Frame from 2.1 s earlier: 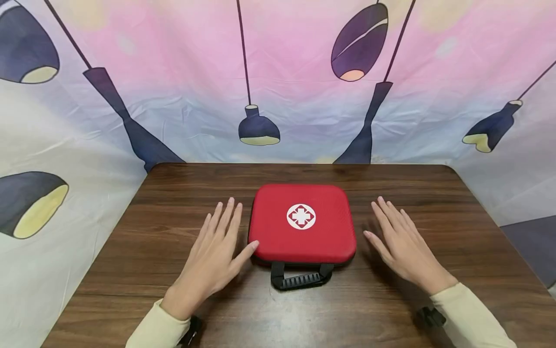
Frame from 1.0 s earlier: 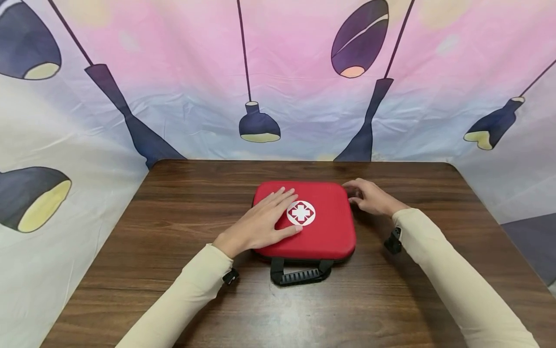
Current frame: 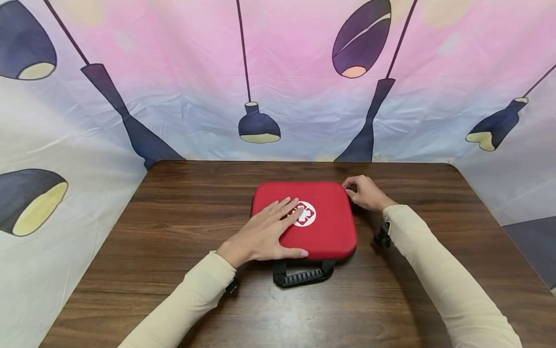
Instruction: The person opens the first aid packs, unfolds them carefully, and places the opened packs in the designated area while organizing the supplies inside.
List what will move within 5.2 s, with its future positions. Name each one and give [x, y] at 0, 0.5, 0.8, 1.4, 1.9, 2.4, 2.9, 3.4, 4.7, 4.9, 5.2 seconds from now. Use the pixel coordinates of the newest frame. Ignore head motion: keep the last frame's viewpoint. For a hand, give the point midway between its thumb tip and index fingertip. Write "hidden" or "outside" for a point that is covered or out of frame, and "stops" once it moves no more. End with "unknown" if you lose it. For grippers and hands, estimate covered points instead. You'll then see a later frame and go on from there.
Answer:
red first aid case: [305, 221] [305, 220] [305, 220] [303, 216] [303, 217] [304, 215] [303, 211] [303, 211] [294, 218] stops
right hand: [337, 191] [342, 194] [344, 198] [347, 202] [352, 220] [352, 218] [355, 232] [345, 252] [344, 211] [339, 202] [330, 192]

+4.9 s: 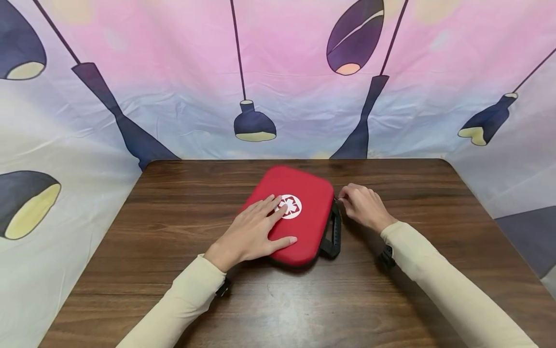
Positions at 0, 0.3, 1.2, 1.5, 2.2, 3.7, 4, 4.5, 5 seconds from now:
red first aid case: [290, 215] [288, 215] [289, 213] [290, 212] [290, 211] [290, 211] [290, 211] [285, 211] [279, 215]
right hand: [335, 199] [326, 190] [324, 187] [325, 185] [328, 200] [329, 256] [318, 262] [332, 246] [335, 210]

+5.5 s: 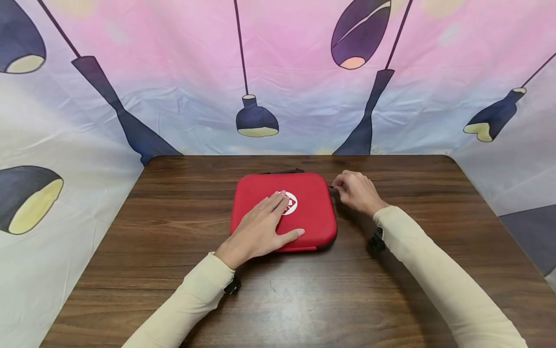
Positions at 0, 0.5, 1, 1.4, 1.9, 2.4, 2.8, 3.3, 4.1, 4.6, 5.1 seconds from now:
red first aid case: [285, 211] [285, 211] [285, 211] [286, 210] [286, 211] [286, 211] [288, 216] [294, 212] [293, 209] stops
right hand: [331, 188] [338, 207] [341, 228] [337, 245] [320, 255] [333, 241] [341, 211] [335, 189] [318, 201] stops

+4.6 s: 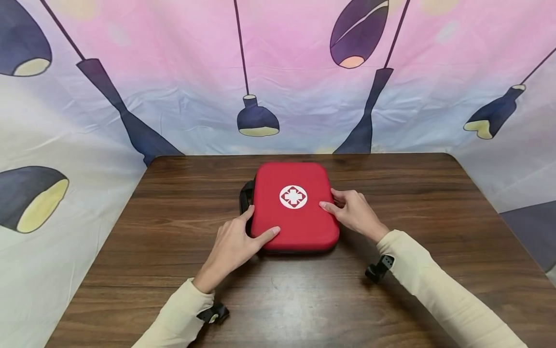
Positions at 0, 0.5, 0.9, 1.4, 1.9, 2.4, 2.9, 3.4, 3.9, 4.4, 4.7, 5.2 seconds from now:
red first aid case: [295, 207] [296, 204] [298, 201] [302, 198] [306, 199] [312, 200] [323, 200] [321, 203] [323, 205] [324, 209] stops
left hand: [258, 216] [260, 209] [264, 199] [282, 188] [295, 185] [298, 189] [244, 197] [233, 214] [235, 214] [236, 217] [235, 216] [239, 222]
right hand: [319, 197] [322, 197] [324, 197] [308, 188] [300, 180] [313, 176] [353, 169] [380, 174] [408, 196] [408, 222] [402, 204] [338, 174]

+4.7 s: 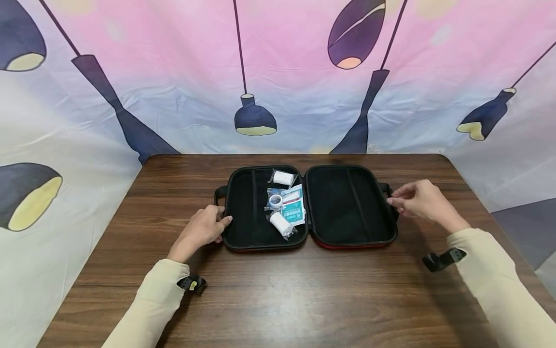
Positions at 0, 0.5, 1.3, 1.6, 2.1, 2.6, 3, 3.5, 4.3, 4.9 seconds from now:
small wrapped white bandage roll: [283, 178] [283, 178] [282, 177] [280, 179] [292, 169] [331, 171] [357, 177] [360, 183] [357, 185] [351, 185]
right hand: [384, 201] [322, 171] [280, 178] [280, 181] [293, 173] [333, 177] [357, 184] [356, 184] [354, 183] [351, 185]

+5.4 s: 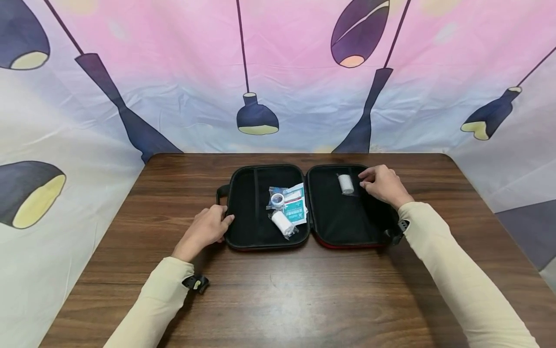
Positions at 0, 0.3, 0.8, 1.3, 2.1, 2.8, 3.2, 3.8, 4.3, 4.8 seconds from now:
larger wrapped white bandage roll: [282, 223] [282, 223] [282, 223] [282, 223] [292, 210] [347, 201] [373, 200] [364, 201] [363, 200] [358, 200]
right hand: [353, 181] [344, 179] [301, 198] [273, 219] [283, 210] [342, 201] [368, 201] [360, 199] stops

